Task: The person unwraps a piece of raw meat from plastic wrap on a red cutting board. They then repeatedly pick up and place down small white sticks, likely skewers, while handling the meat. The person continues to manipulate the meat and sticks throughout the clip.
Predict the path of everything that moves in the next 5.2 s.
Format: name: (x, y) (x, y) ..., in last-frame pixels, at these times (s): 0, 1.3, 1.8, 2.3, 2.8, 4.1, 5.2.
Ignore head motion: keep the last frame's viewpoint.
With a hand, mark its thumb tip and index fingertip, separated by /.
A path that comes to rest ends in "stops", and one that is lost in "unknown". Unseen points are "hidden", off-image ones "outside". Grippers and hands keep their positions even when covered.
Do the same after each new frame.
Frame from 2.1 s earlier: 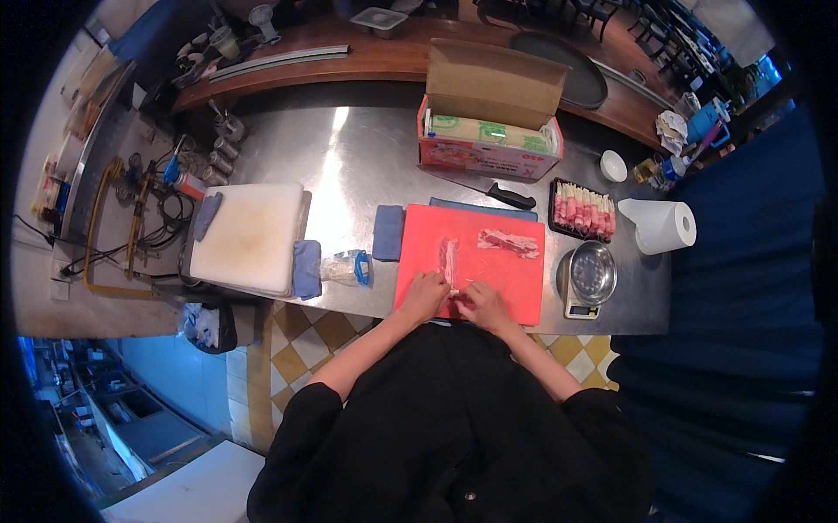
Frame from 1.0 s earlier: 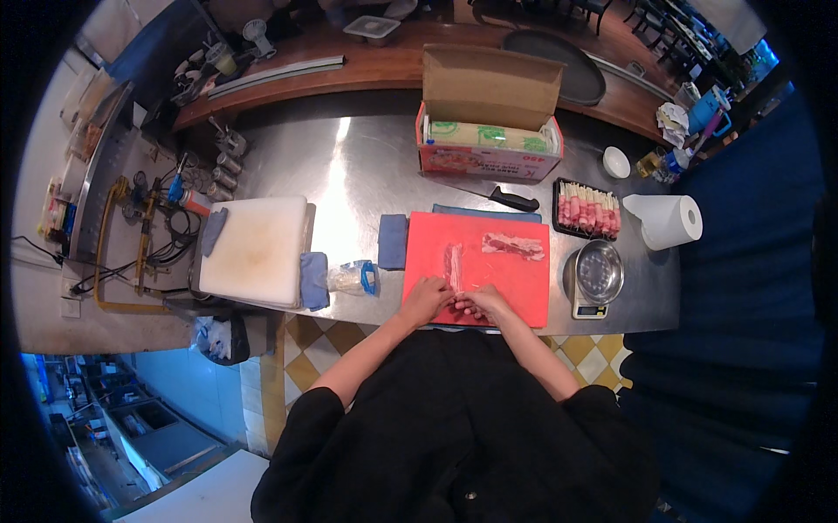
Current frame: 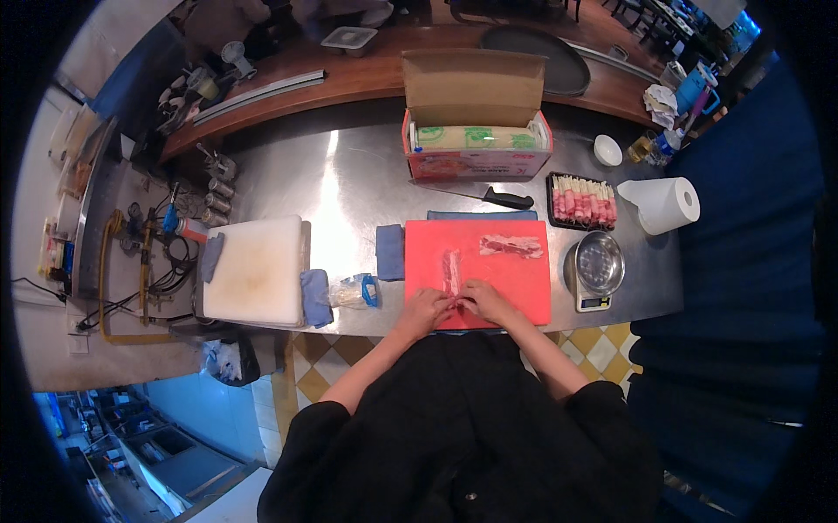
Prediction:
left hand: (450, 310)/(450, 300) (449, 306)/(448, 298) (446, 297)/(444, 292) (449, 300)/(446, 292) (448, 284)/(446, 280) (448, 288)/(448, 277) (448, 274)/(448, 263)
right hand: (461, 303)/(459, 298) (457, 299)/(455, 291) (459, 305)/(456, 296) (457, 298)/(456, 290) (456, 298)/(454, 289) (455, 286)/(454, 276) (457, 274)/(458, 259)

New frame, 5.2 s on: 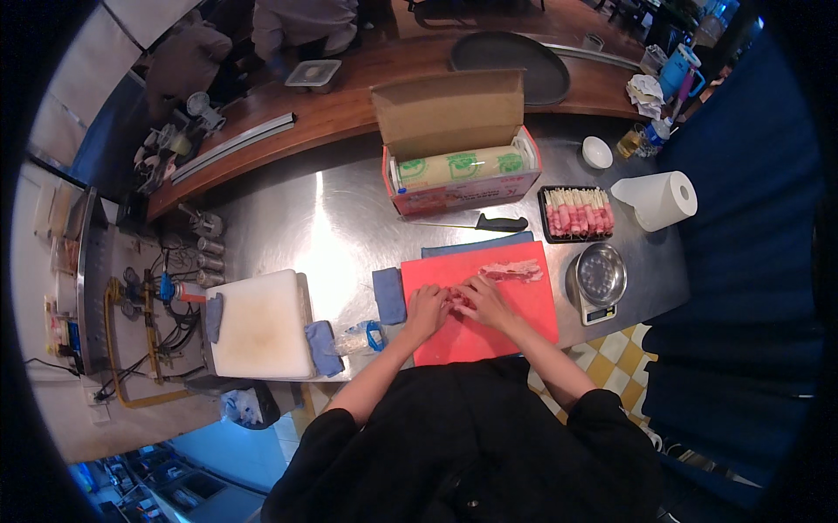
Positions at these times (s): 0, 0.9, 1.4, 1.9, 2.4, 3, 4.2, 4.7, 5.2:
thin raw meat slice: (453, 299) (446, 291) (455, 281) (446, 281) (437, 276) (603, 219) stops
bunch of white enoki mushrooms: hidden (439, 292) (433, 288) (427, 284) (425, 268) (602, 205) stops
left hand: (450, 306)/(448, 295) (446, 291)/(444, 286) (448, 288)/(448, 280) (400, 272)/(402, 263) (397, 344)/(397, 340) (413, 345)/(412, 342) (416, 339)/(416, 334) (413, 336)/(414, 329) (428, 325)/(429, 319)
right hand: (459, 306)/(458, 291) (458, 299)/(457, 289) (465, 280)/(463, 269) (450, 289)/(449, 276) (435, 286)/(438, 278) (598, 211)/(605, 210) (495, 279)/(502, 268) (490, 270)/(493, 264) (554, 258)/(551, 256)

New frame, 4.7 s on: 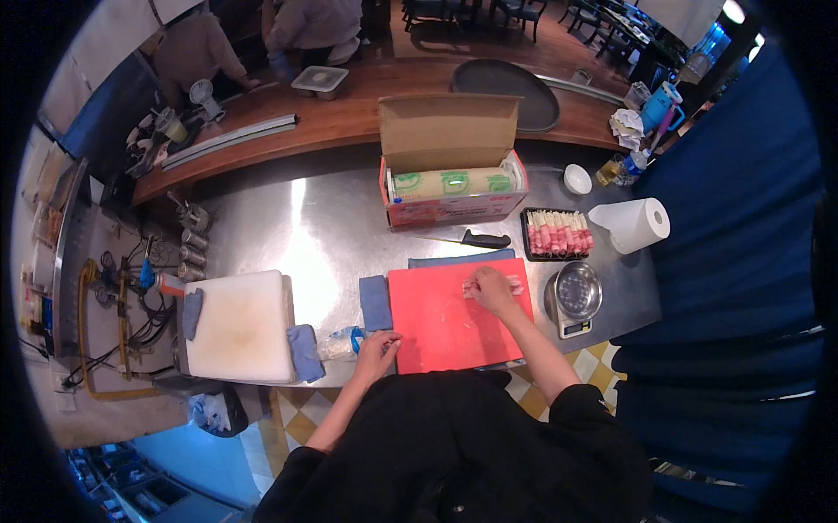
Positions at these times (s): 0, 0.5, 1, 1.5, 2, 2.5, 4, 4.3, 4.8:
thin raw meat slice: (487, 286) (496, 286) (528, 288) (496, 293) (445, 283) (436, 318) (439, 335) (439, 337) (440, 344)
left hand: (398, 343)/(399, 337) (414, 333)/(414, 328) (505, 298)/(516, 294) (480, 300)/(482, 295) (437, 280)/(438, 274) (432, 343)/(428, 341) (418, 317)/(419, 315) stops
right hand: (473, 284)/(477, 279) (534, 276)/(532, 274) (541, 270)/(538, 272) (494, 297)/(489, 285) (446, 275)/(438, 265) (446, 340)/(437, 330) (434, 302)/(431, 294) (436, 300)/(433, 295) (431, 308)/(428, 302)

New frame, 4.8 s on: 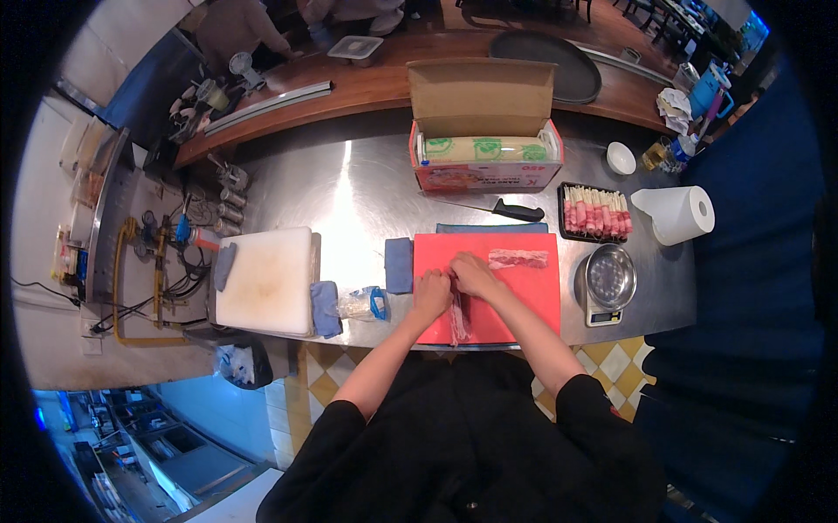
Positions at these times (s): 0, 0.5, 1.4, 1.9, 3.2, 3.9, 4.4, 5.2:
bunch of white enoki mushrooms: hidden hidden hidden hidden hidden (393, 292) (391, 283) (459, 319)
clear and blue plastic mushroom bag: (363, 303) (363, 303) (365, 305) (369, 301) (374, 306) (378, 301) (380, 302) (363, 303)
left hand: (443, 291)/(443, 284) (447, 275)/(444, 269) (364, 319)/(359, 305) (377, 313)/(374, 301) (377, 310)/(376, 292) (376, 304)/(379, 292) (375, 304)/(377, 292) (449, 329)/(452, 315)
right hand: (457, 276)/(454, 271) (455, 269)/(450, 260) (393, 299)/(389, 293) (395, 302)/(393, 293) (390, 302)/(387, 293) (391, 296)/(393, 289) (402, 277)/(403, 269) (465, 323)/(466, 308)

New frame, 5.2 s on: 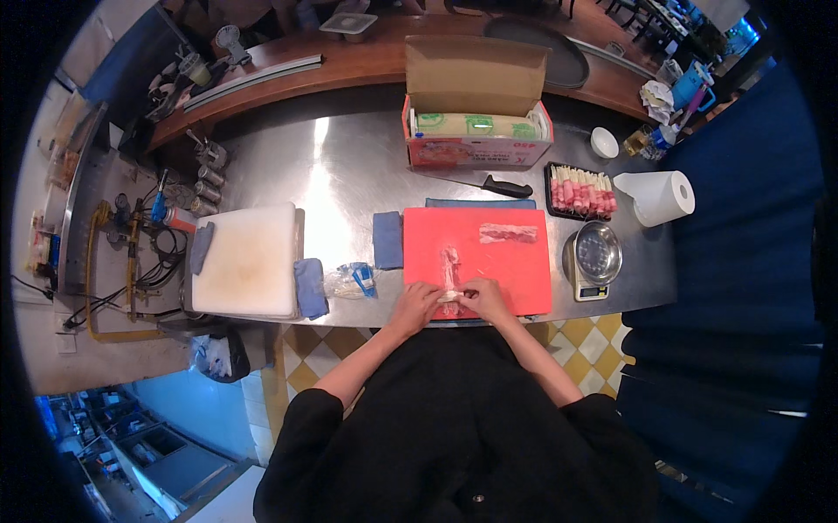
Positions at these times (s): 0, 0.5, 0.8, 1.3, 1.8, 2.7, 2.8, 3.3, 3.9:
bunch of white enoki mushrooms: (450, 295) (445, 297) (454, 295) (449, 297) (449, 295) (445, 294) (445, 293) (433, 294) (437, 294)
left hand: (441, 306)/(444, 291) (442, 306)/(443, 290) (448, 300)/(451, 292) (444, 298)/(447, 294) (453, 298)/(448, 293) (444, 297)/(437, 293) (443, 304)/(436, 299) (444, 310)/(441, 306) (442, 282)/(439, 274)
right hand: (456, 299)/(457, 284) (460, 300)/(458, 295) (464, 300)/(461, 290) (455, 310)/(454, 303) (468, 283)/(469, 271) (459, 298)/(457, 290) stops

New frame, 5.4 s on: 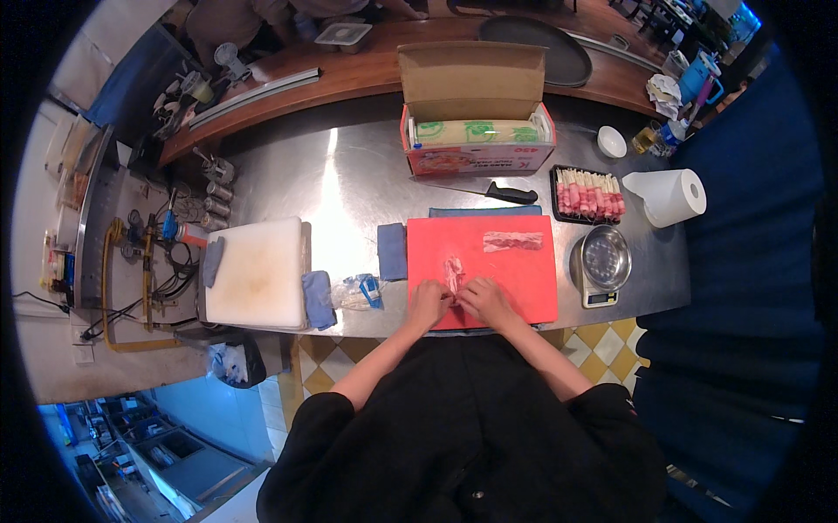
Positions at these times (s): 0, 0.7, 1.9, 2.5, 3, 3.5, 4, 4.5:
thin raw meat slice: (454, 277) (454, 278) (451, 275) (451, 272) (450, 275) (451, 269) (453, 265) (446, 251)
bunch of white enoki mushrooms: (449, 298) (451, 297) (444, 285) (443, 278) (443, 274) (443, 270) (438, 257) (433, 244)
left hand: (451, 299)/(449, 297) (454, 302)/(450, 296) (447, 283)/(444, 279) (449, 279)/(445, 276) (448, 283)/(445, 277) (446, 271)/(443, 269) (452, 275)/(450, 263) (444, 252)/(441, 251)
right hand: (460, 302)/(461, 295) (458, 302)/(459, 294) (458, 296)/(457, 286) (461, 283)/(461, 274) (456, 281)/(457, 273) (458, 280)/(458, 273) (458, 269)/(455, 259) (456, 254)/(454, 246)

